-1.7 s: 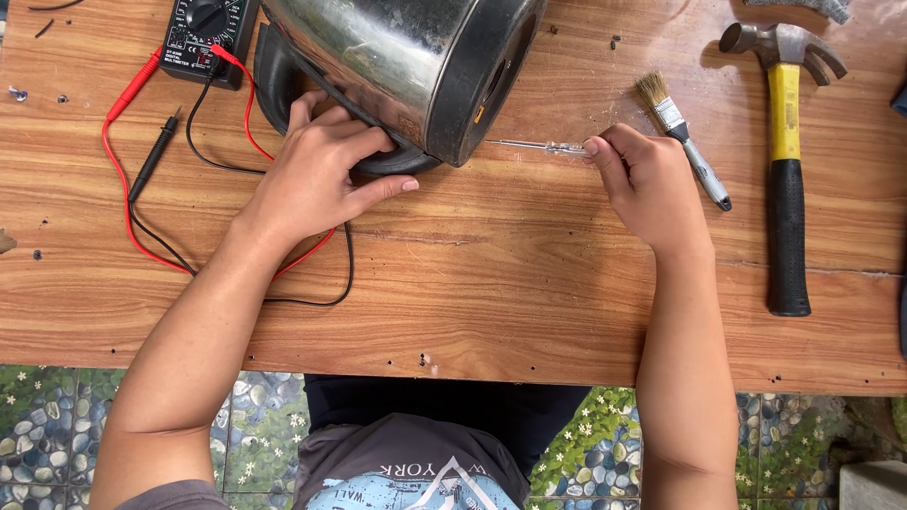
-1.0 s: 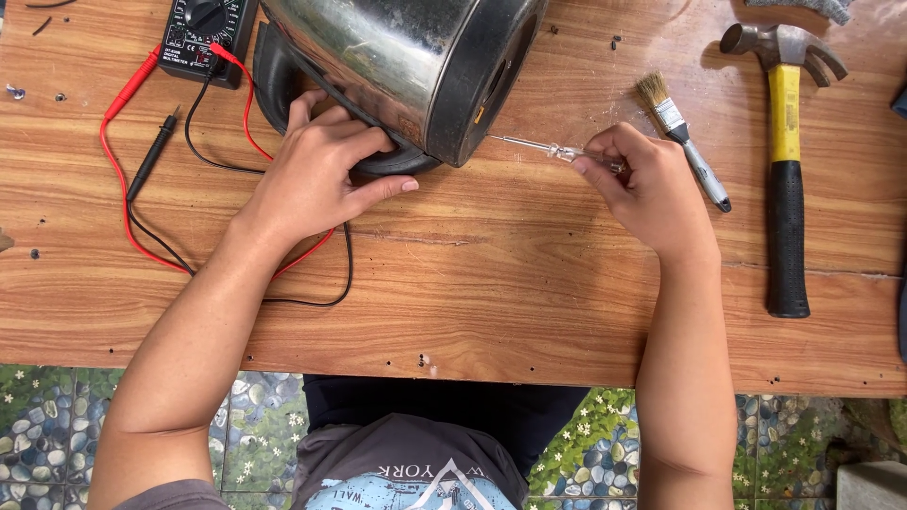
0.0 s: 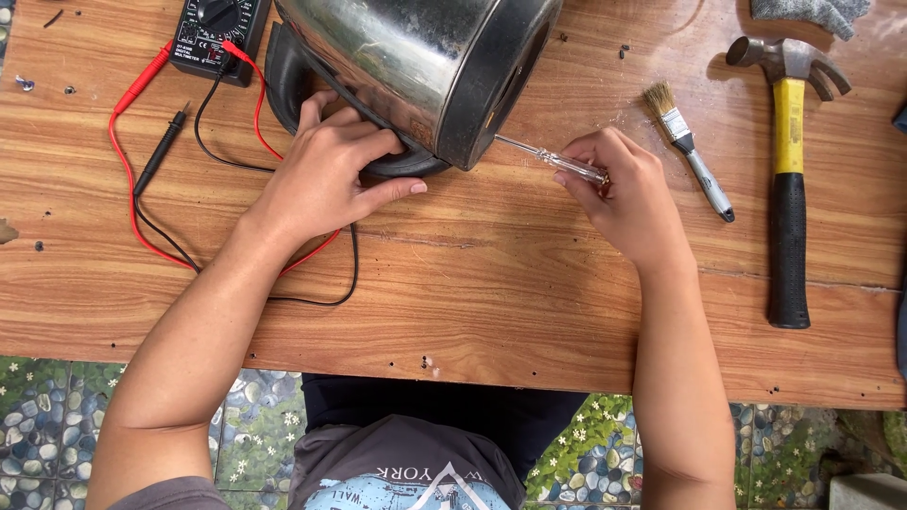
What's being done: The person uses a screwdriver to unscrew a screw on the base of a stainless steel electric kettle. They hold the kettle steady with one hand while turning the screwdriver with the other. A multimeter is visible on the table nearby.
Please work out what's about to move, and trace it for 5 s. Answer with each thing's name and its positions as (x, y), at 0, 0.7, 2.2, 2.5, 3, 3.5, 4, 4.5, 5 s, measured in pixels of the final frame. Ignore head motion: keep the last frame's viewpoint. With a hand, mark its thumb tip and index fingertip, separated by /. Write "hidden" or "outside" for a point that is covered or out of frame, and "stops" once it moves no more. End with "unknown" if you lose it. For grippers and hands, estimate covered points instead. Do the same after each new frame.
right hand: (561, 173)/(568, 159) (587, 158)/(581, 157) (603, 158)/(608, 179) (595, 158)/(600, 168) (591, 158)/(610, 169) (596, 154)/(604, 139) (604, 157)/(611, 153) (600, 162)/(607, 178) (589, 163)/(599, 170)

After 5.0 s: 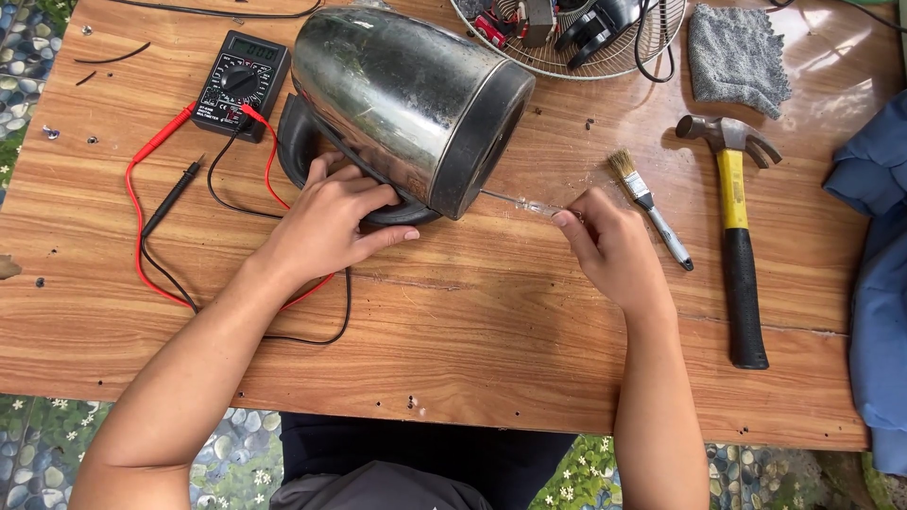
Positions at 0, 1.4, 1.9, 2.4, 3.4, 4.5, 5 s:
clear-handled tester screwdriver: (531, 205) (566, 177) (580, 159) (582, 157) (558, 180) (570, 173) (569, 170)
right hand: (562, 216)/(570, 222) (608, 180)/(598, 175) (614, 175)/(612, 161) (613, 175)/(614, 159) (579, 197)/(584, 209) (590, 192)/(602, 178) (593, 186)/(598, 167)

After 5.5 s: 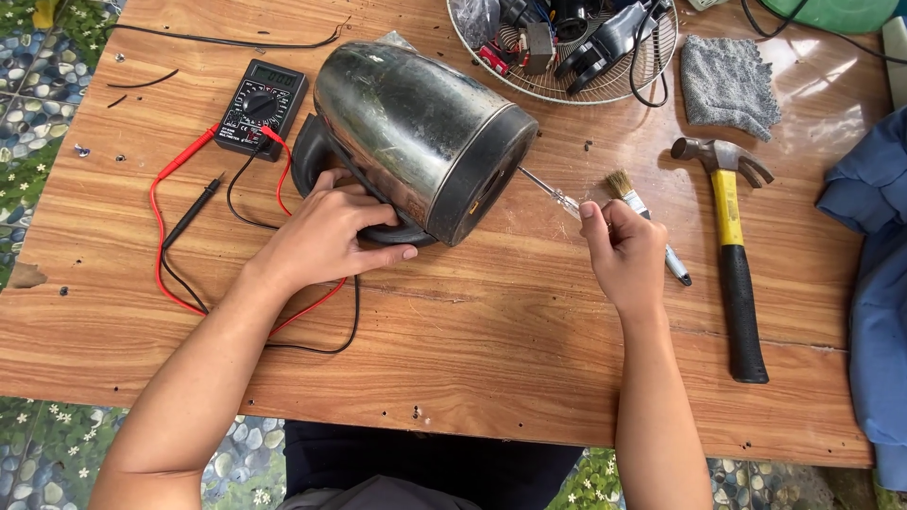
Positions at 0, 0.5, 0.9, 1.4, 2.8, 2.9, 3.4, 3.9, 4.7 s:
clear-handled tester screwdriver: (563, 200) (589, 193) (592, 191) (585, 186) (574, 193) (567, 195) (590, 185) (576, 184) (567, 188)
right hand: (588, 205)/(586, 233) (614, 217)/(629, 206) (614, 216)/(623, 209) (606, 201)/(605, 203) (586, 217)/(595, 203) (575, 218)/(583, 203) (611, 213)/(640, 202) (608, 211)/(613, 203) (581, 214)/(600, 199)

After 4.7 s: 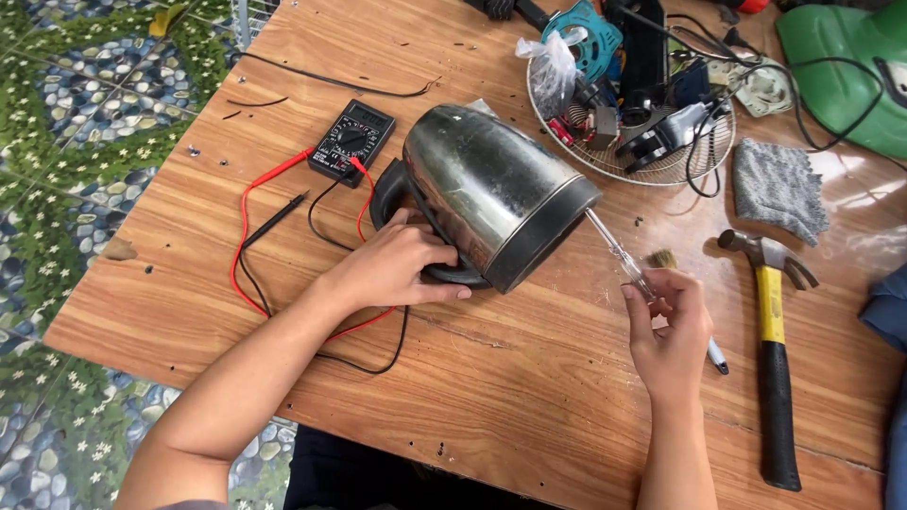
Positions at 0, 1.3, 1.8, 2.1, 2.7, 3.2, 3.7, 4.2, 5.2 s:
clear-handled tester screwdriver: (624, 258) (618, 273) (601, 281) (619, 274) (623, 287) (612, 283) (614, 283) (606, 281) (606, 279)
right hand: (633, 284)/(655, 274) (626, 309)/(637, 306) (622, 312)/(628, 309) (646, 294)/(652, 281) (647, 306)/(654, 297) (632, 301)/(641, 292) (637, 301)/(645, 292) (624, 302)/(632, 290) (626, 298)/(615, 277)

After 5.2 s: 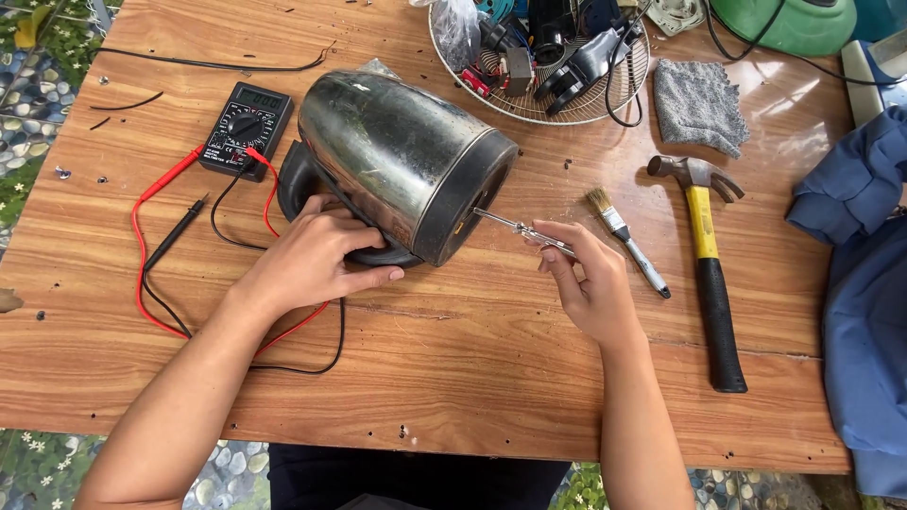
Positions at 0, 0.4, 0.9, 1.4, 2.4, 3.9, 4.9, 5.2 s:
clear-handled tester screwdriver: (529, 232) (537, 233) (542, 234) (531, 233) (533, 238) (535, 232) (552, 221) (550, 222)
right hand: (551, 248)/(537, 228) (560, 247)/(546, 230) (562, 244)/(548, 230) (548, 247)/(535, 232) (547, 248)/(536, 234) (551, 237)/(544, 228) (576, 233)/(574, 222) (571, 234)/(568, 222)

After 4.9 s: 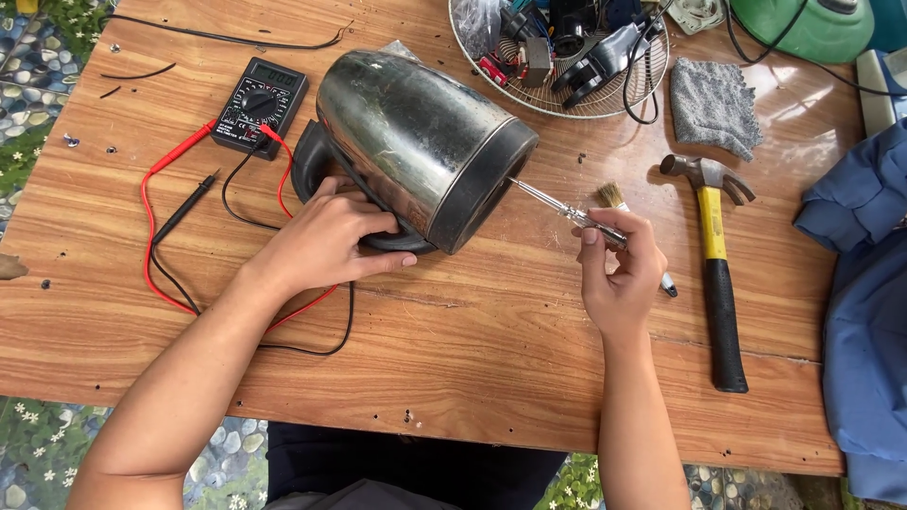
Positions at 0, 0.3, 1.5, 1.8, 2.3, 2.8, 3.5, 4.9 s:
right hand: (595, 227)/(593, 216) (589, 228)/(587, 216) (574, 233)/(576, 230) (580, 227)/(577, 222) (574, 230)/(576, 227) (576, 227)/(575, 225) (570, 229)/(570, 229) (581, 229)/(592, 222)

